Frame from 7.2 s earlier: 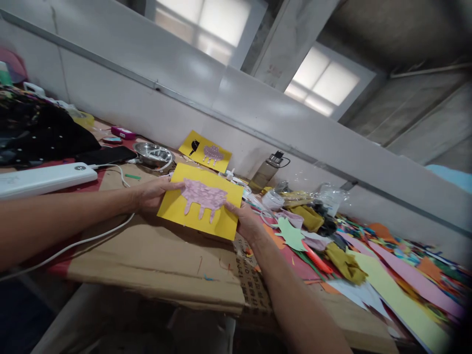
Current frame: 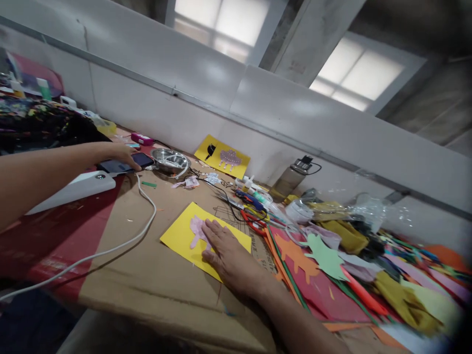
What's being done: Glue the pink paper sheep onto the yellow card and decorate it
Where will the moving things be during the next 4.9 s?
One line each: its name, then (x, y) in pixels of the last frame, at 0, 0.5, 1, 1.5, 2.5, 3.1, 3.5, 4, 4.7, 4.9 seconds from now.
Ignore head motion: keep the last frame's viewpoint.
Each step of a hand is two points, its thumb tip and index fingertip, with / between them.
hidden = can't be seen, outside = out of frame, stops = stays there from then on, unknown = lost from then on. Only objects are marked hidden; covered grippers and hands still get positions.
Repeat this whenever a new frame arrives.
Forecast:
yellow card with pink sheep: (204, 241) (215, 246) (213, 241) stops
larger crumpled pink scrap: (189, 183) (189, 183) (189, 183) (189, 183) (193, 182) (186, 189) (189, 195) stops
right hand: (201, 253)/(203, 227) (233, 230)/(231, 203) (215, 248)/(219, 222) (211, 251)/(215, 224) (210, 251)/(211, 227) (209, 252)/(210, 227) (210, 253)/(211, 227) (210, 255)/(210, 227) (233, 225)/(227, 219) (232, 225)/(227, 219)

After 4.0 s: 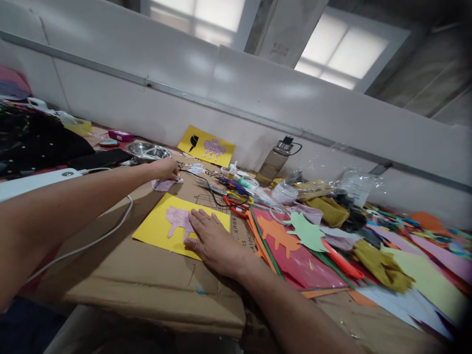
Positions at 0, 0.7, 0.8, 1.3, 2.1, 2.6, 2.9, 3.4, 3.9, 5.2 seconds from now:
small pink scrap: hidden hidden hidden hidden hidden hidden hidden hidden (215, 198) (198, 206)
left hand: (176, 179)/(174, 179) (181, 181)/(178, 180) (178, 178)/(179, 178) (181, 184)/(181, 182) (185, 173)/(183, 172) (180, 179)/(178, 181) (181, 179)/(181, 181) (183, 170)/(181, 172) (214, 195)/(211, 198) (192, 204)/(192, 205)
right hand: (183, 241)/(187, 216) (207, 211)/(204, 206) (207, 211)/(204, 207) (205, 215)/(202, 211) (205, 216)/(204, 211) (206, 215)/(203, 211) (206, 215)/(204, 211) (209, 213)/(204, 207) (213, 200)/(214, 195) (202, 206)/(203, 212)

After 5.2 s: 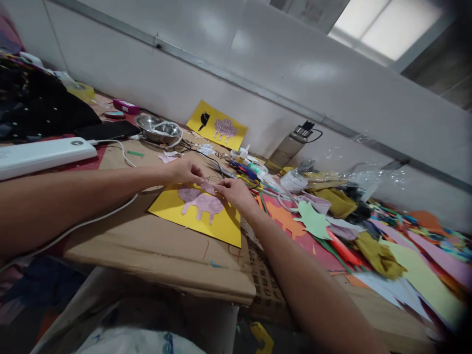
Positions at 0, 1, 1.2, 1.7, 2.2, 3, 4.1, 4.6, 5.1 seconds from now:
right hand: (213, 186)/(214, 192) (217, 192)/(212, 194) (215, 196)/(208, 196) (213, 196)/(207, 197) (214, 194)/(208, 196) (212, 195)/(210, 203) (210, 197)/(208, 201) (212, 195)/(209, 193) (215, 194)/(209, 196)

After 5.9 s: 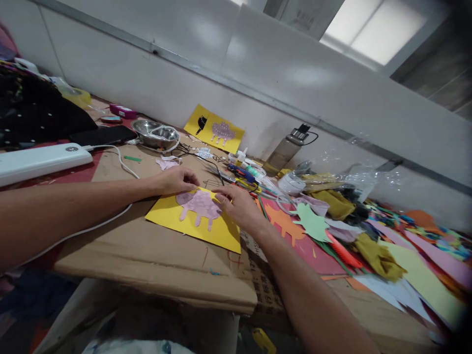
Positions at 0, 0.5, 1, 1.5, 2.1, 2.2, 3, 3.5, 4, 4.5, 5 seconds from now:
right hand: (216, 196)/(210, 192) (210, 200)/(205, 198) (207, 202)/(204, 198) (207, 202)/(203, 199) (219, 191)/(214, 199) (216, 195)/(214, 207) (212, 201)/(213, 210) (213, 201)/(211, 207) (210, 205)/(204, 201) stops

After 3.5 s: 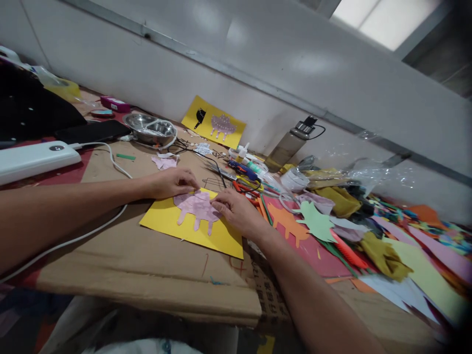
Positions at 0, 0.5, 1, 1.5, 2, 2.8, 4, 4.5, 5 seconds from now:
left hand: (194, 189)/(199, 192) (191, 188)/(198, 191) (191, 191)/(198, 195) (193, 190)/(192, 189) (189, 186)/(198, 191) (194, 196)/(204, 202) stops
right hand: (213, 202)/(211, 208) (209, 205)/(203, 201) (209, 204)/(203, 201) (207, 204)/(203, 203) (207, 204)/(203, 204) (216, 196)/(212, 204) (226, 197)/(222, 200) (219, 207)/(221, 206) (212, 205)/(206, 197)

